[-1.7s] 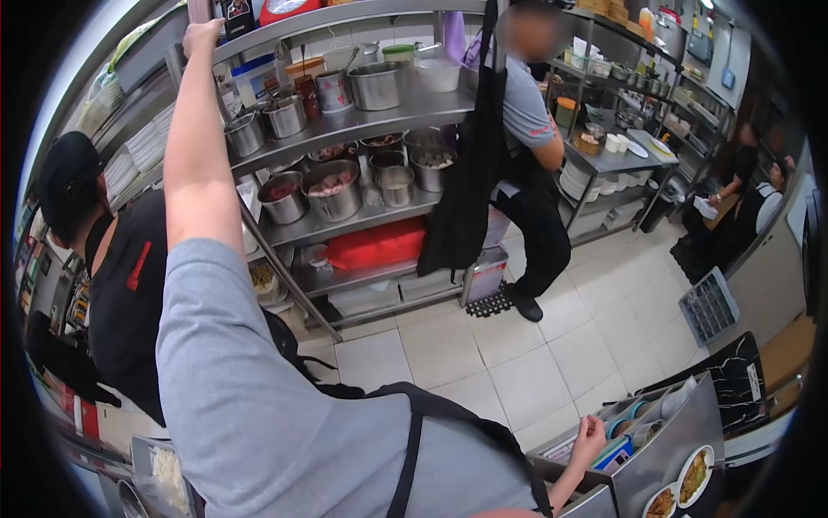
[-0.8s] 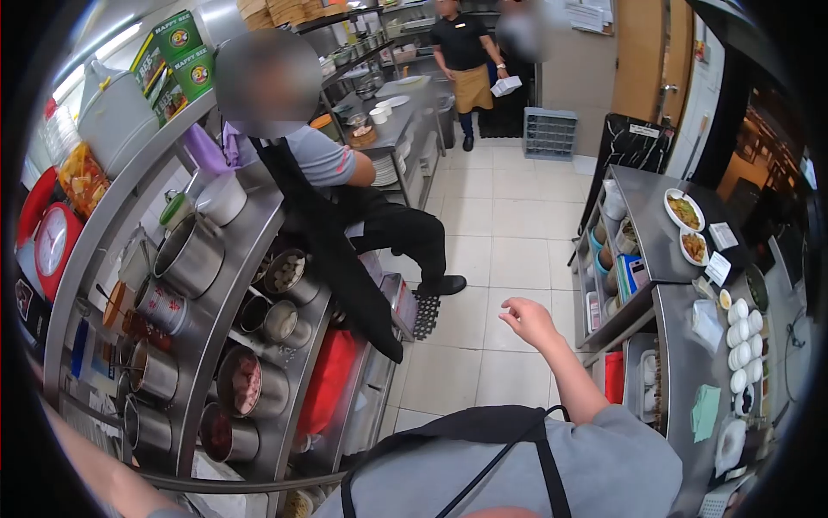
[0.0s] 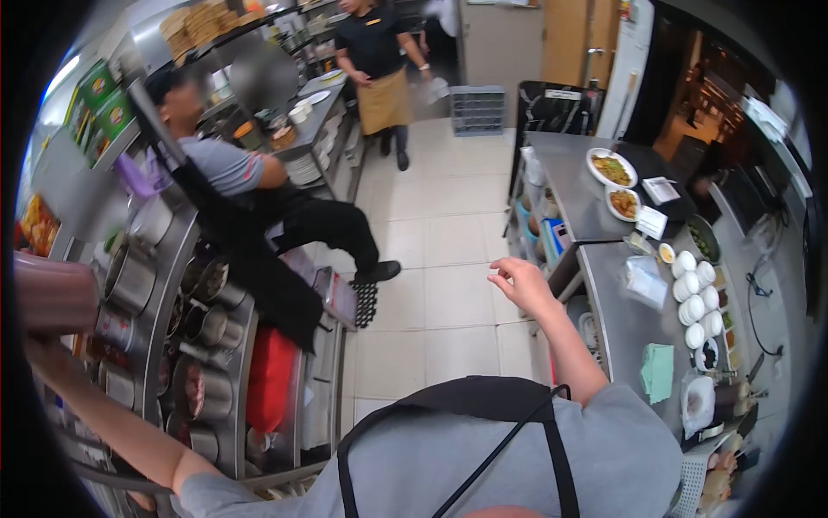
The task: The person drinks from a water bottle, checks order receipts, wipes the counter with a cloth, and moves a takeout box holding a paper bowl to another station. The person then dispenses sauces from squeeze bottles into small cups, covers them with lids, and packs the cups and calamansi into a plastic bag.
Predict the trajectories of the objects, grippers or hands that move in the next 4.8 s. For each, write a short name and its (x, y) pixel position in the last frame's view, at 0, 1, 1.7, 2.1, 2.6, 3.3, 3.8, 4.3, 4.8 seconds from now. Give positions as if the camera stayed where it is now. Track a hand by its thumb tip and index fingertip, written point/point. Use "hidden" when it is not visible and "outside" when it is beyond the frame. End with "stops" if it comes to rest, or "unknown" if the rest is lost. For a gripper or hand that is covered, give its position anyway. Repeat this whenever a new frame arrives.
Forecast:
pink metal water bottle: (54, 295) (568, 266) (556, 305) (559, 298) (565, 311) (571, 305) (582, 285) (593, 281) (641, 279)
pink bottle lid with loop: hidden (568, 224) (582, 260) (561, 254) (609, 265) (601, 252) (635, 231) (627, 283) (623, 305)
right hand: (492, 278)/(496, 270) (635, 255)/(645, 234) (563, 269)/(585, 230) (603, 263)/(632, 200) (595, 296)/(610, 205) (581, 274)/(599, 218) (623, 266)/(628, 212) (617, 292)/(633, 268) (611, 314)/(629, 295)

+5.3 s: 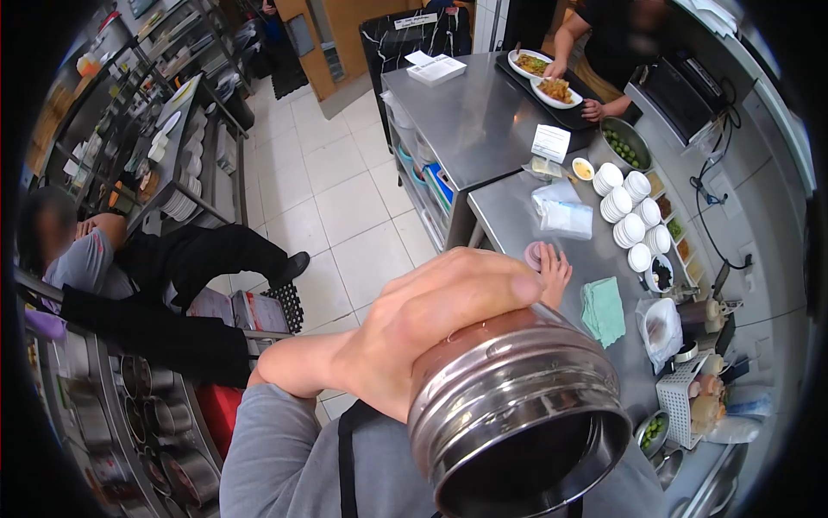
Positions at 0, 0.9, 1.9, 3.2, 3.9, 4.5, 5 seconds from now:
pink metal water bottle: (511, 401) (568, 313) (539, 334) (484, 369) (509, 431) (575, 494) outside
left hand: (521, 359)/(534, 270) (591, 321)/(611, 214) (562, 292)/(544, 175) (547, 285)/(529, 190) (576, 319)/(602, 291) (608, 378)/(701, 394) (605, 479)/(743, 431)

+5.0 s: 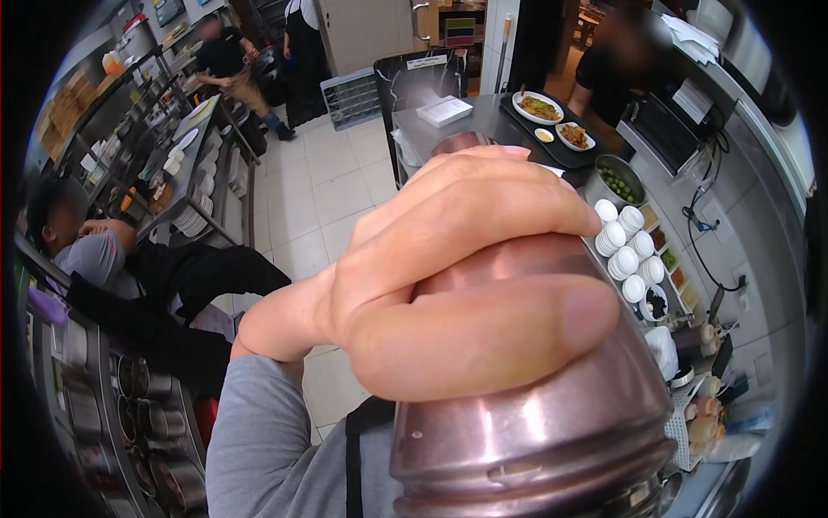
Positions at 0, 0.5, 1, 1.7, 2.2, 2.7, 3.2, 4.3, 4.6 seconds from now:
pink metal water bottle: (530, 382) (477, 411) (421, 432) (431, 285) (431, 313) (417, 282) (430, 308) (233, 405) hidden
pink bottle lid with loop: hidden hidden hidden (489, 263) (441, 251) (441, 237) (436, 220) (205, 347) hidden
left hand: (539, 349)/(590, 274) (524, 354)/(547, 281) (469, 395)/(428, 337) (451, 319)/(424, 249) (444, 333)/(441, 242) (452, 294)/(408, 226) (449, 321)/(438, 234) (257, 393)/(188, 363) unknown
right hand: (524, 300)/(539, 278) (524, 300)/(540, 278) (523, 301)/(540, 278) (485, 305)/(512, 226) (450, 305)/(423, 213) (422, 278)/(454, 197) (458, 257)/(436, 163) (279, 360)/(256, 271) (327, 333)/(316, 303)

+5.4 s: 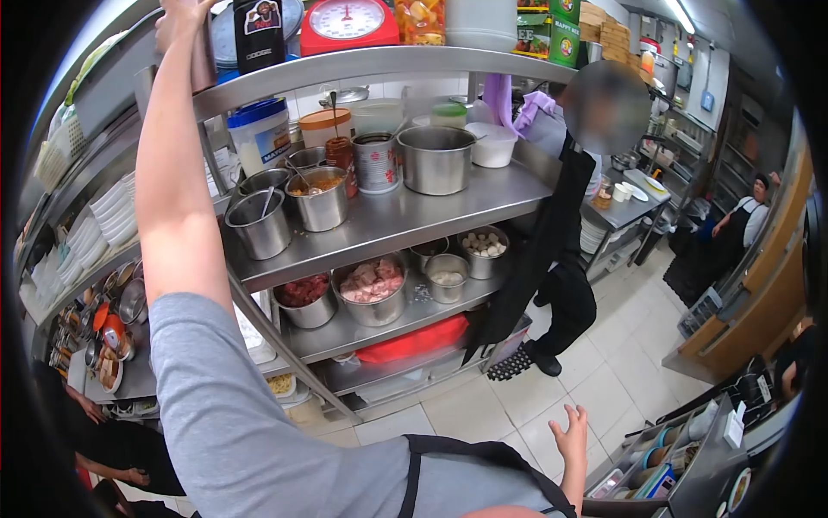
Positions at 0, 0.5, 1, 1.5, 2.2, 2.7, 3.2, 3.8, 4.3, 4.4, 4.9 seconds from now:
left hand: outside outside (657, 459)/(665, 440) unknown
right hand: (551, 426)/(568, 407) (567, 451)/(583, 436) outside/(654, 509) unknown

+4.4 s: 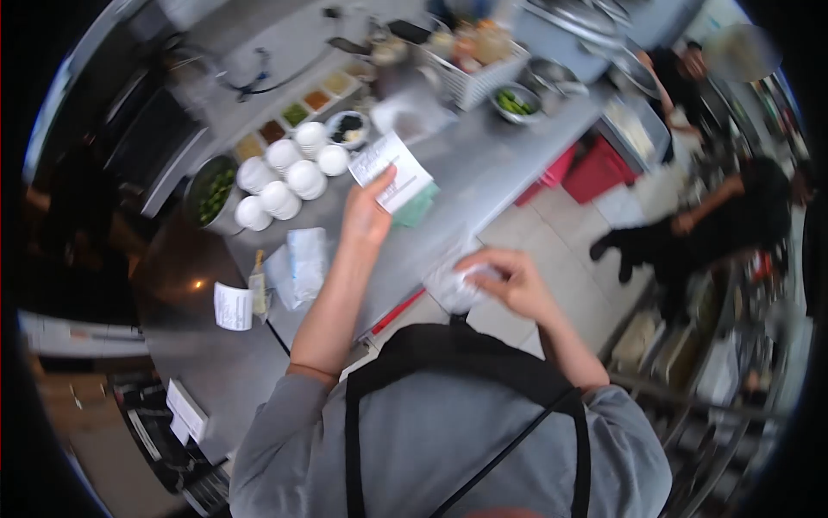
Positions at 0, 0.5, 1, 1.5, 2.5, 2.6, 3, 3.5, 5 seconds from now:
white order receipt: (391, 171) (668, 259) (725, 270) (726, 239) hidden hidden hidden hidden hidden
white order receipt: (458, 277) (694, 300) (720, 407) outside hidden hidden hidden hidden hidden
green cleaning cloth: (417, 205) (417, 205) (417, 205) (417, 205) (417, 205) (417, 205) (417, 205) (417, 205) (430, 222)
left hand: (396, 172)/(399, 159) (673, 244)/(673, 248) (727, 260)/(725, 267) (726, 233)/(729, 241) (730, 248)/(731, 252) (726, 244)/(725, 247) (629, 220)/(627, 221) (454, 213)/(451, 211) (405, 428)/(402, 407)
right hand: (476, 273)/(465, 260) (688, 316)/(696, 301) (711, 414)/(723, 409) outside outside outside (756, 342)/(761, 338) (600, 182)/(597, 175) (423, 249)/(403, 233)

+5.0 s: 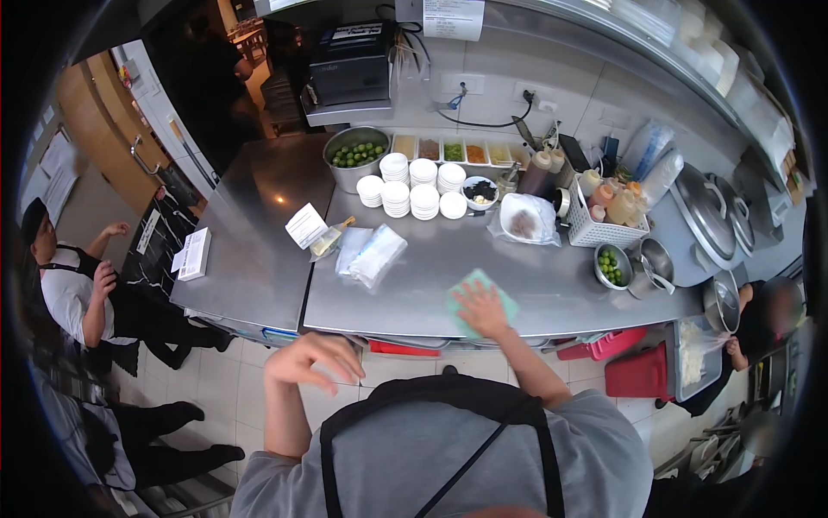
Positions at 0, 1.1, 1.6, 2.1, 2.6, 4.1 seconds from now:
green cleaning cloth: (481, 303) (434, 327) (522, 282) (409, 299) (545, 302) (362, 305)
bundle of clear plastic bags: (370, 255) (370, 255) (370, 255) (370, 252) (414, 240) (407, 239)
left hand: (340, 388)/(352, 375) (372, 317)/(380, 310) (390, 312)/(395, 307) (364, 282)/(344, 268) (408, 244)/(390, 231) (335, 227)/(334, 225)
right hand: (460, 316)/(457, 294) (434, 343)/(407, 333) (500, 289)/(512, 267) (402, 321)/(396, 294) (531, 300)/(539, 280) (344, 315)/(340, 290)

